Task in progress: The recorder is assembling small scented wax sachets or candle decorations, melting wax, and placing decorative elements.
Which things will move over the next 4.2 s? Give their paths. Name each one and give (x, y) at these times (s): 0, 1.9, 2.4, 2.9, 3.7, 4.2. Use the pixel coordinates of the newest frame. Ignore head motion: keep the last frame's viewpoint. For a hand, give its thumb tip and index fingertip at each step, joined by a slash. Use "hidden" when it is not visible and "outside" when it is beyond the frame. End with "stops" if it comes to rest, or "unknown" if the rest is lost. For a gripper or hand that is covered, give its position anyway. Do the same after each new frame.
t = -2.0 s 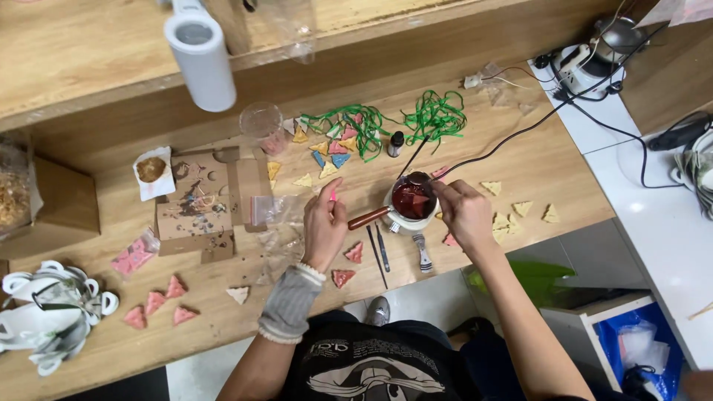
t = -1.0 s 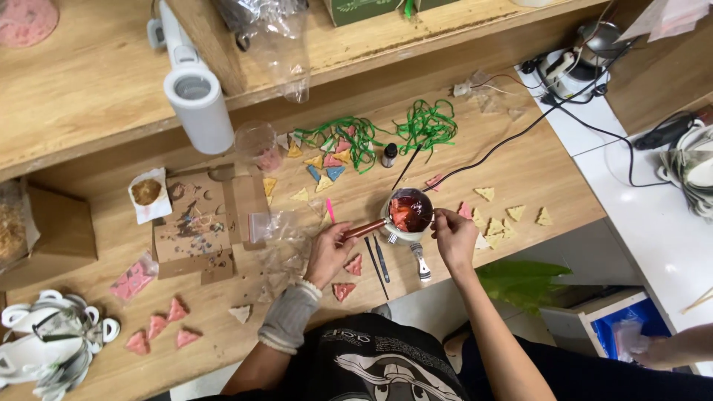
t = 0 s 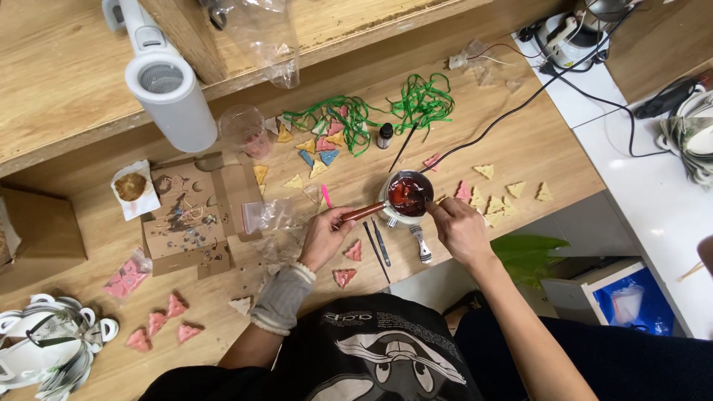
metal spoon with wire handle: (427, 202) (483, 184) (483, 184) (454, 184) (428, 184) (435, 191)
small steel melting pot with wooden handle: (409, 194) (483, 201) (483, 201) (483, 201) (418, 195) (418, 193)
right hand: (439, 214)/(429, 203) (435, 90)/(457, 95) (309, 328)/(328, 313) (354, 231)/(349, 226) (429, 188)/(435, 190) (445, 202)/(442, 197)

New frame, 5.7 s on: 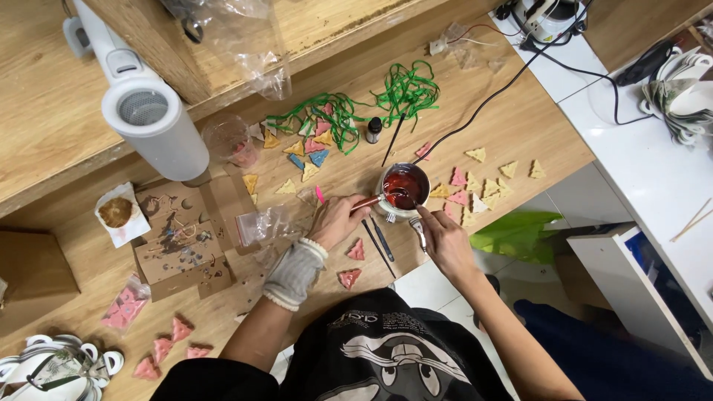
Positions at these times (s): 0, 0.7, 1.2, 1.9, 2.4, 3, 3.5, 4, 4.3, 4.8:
metal spoon with wire handle: (408, 199) (402, 200) (402, 200) (403, 196) (421, 192) (413, 190) (409, 187) (409, 189) (416, 191) (407, 199)
right hand: (423, 226)/(421, 207) (414, 229)/(411, 209) (418, 230)/(410, 206) (415, 219)/(413, 202) (435, 200)/(434, 189) (430, 180)/(432, 181) (418, 174)/(425, 178) (413, 180)/(422, 184) (426, 185)/(431, 186) (424, 206)/(423, 200)

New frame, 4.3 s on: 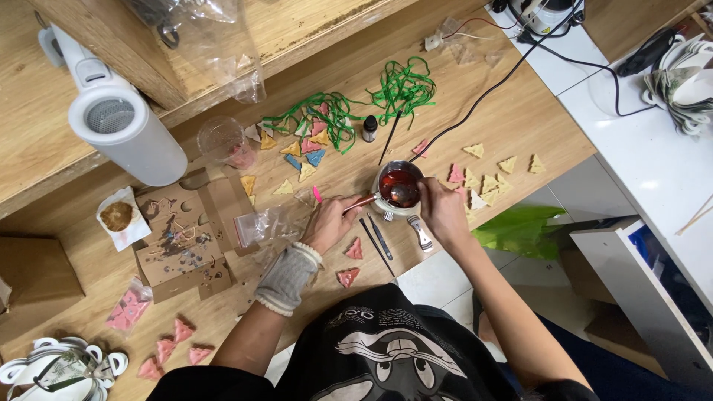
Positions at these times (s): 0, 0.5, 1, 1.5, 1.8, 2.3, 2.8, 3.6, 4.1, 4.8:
metal spoon with wire handle: (410, 192) (402, 199) (401, 188) (398, 182) (395, 184) (398, 194) (404, 183) (400, 184) (409, 188) (406, 184)
left hand: (359, 209)/(359, 195) (369, 211)/(359, 213) stops
right hand: (420, 186)/(425, 186) (419, 206)/(419, 200) (415, 182)/(421, 180) (398, 186)/(412, 180) (409, 177)/(416, 178) (405, 207)/(403, 199) (423, 197)/(414, 180) (419, 194)/(412, 180) (424, 186)/(419, 184) (424, 198)/(412, 186)

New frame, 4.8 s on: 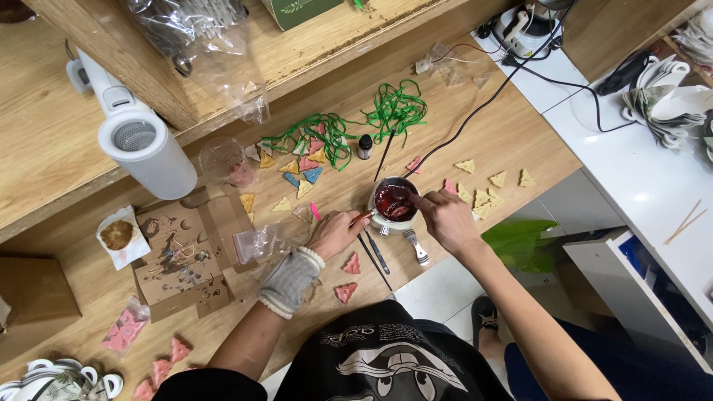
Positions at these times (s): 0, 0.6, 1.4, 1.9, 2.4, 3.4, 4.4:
right hand: (423, 211)/(411, 199) (425, 205)/(417, 206) (419, 215)/(411, 208) (416, 198)/(416, 199) (412, 196)/(411, 195) (417, 198)/(419, 199) (400, 201)/(401, 196)

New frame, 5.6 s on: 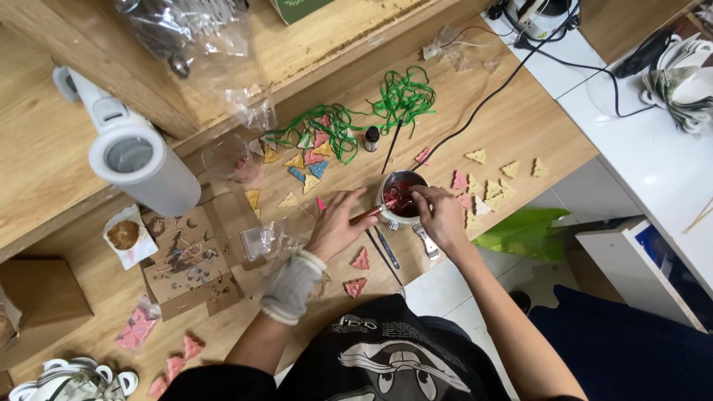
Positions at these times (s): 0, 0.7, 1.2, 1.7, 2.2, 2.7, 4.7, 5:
metal spoon with wire handle: (404, 196) (416, 196) (425, 192) (434, 191) (442, 189) stops
small steel melting pot with wooden handle: (403, 195) (401, 194) (401, 196) (417, 190) stops
left hand: (372, 219)/(359, 189) (370, 216)/(365, 212) (371, 218)/(362, 204) (405, 222)/(417, 182) (314, 317)/(315, 306) outside (298, 250)/(304, 247) (344, 220)/(341, 215)
right hand: (418, 196)/(414, 191) (426, 189)/(426, 188) (427, 194)/(439, 181) (385, 258)/(383, 203) (429, 216)/(424, 230) (300, 271)/(296, 260) unknown

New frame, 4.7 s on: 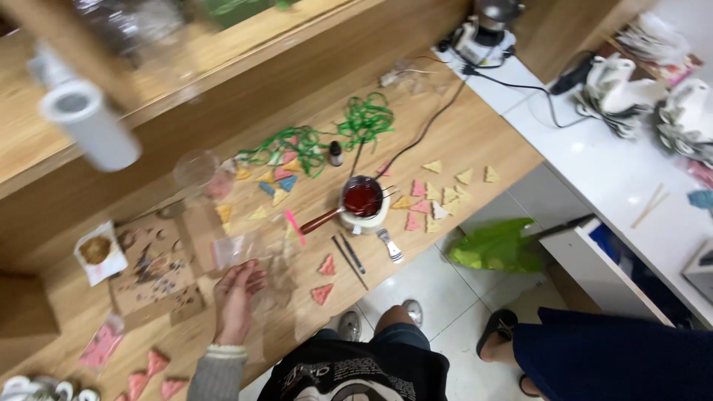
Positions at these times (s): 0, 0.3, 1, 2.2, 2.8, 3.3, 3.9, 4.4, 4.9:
flat wax-stained cardboard sheet: (159, 265) (159, 265) (159, 265) (159, 265) (159, 265) (159, 265) (173, 275) (121, 304) (142, 291)
white paper with brown wax disc: (99, 253) (99, 253) (99, 253) (99, 253) (99, 253) (99, 253) (99, 253) (23, 316) (54, 310)
left hand: (248, 266)/(255, 263) (286, 232)/(283, 228) (379, 175)/(378, 171) (277, 335)/(270, 322) outside (220, 386)/(218, 377) (133, 315)/(125, 314) (93, 341)/(87, 345) (89, 315)/(88, 310)

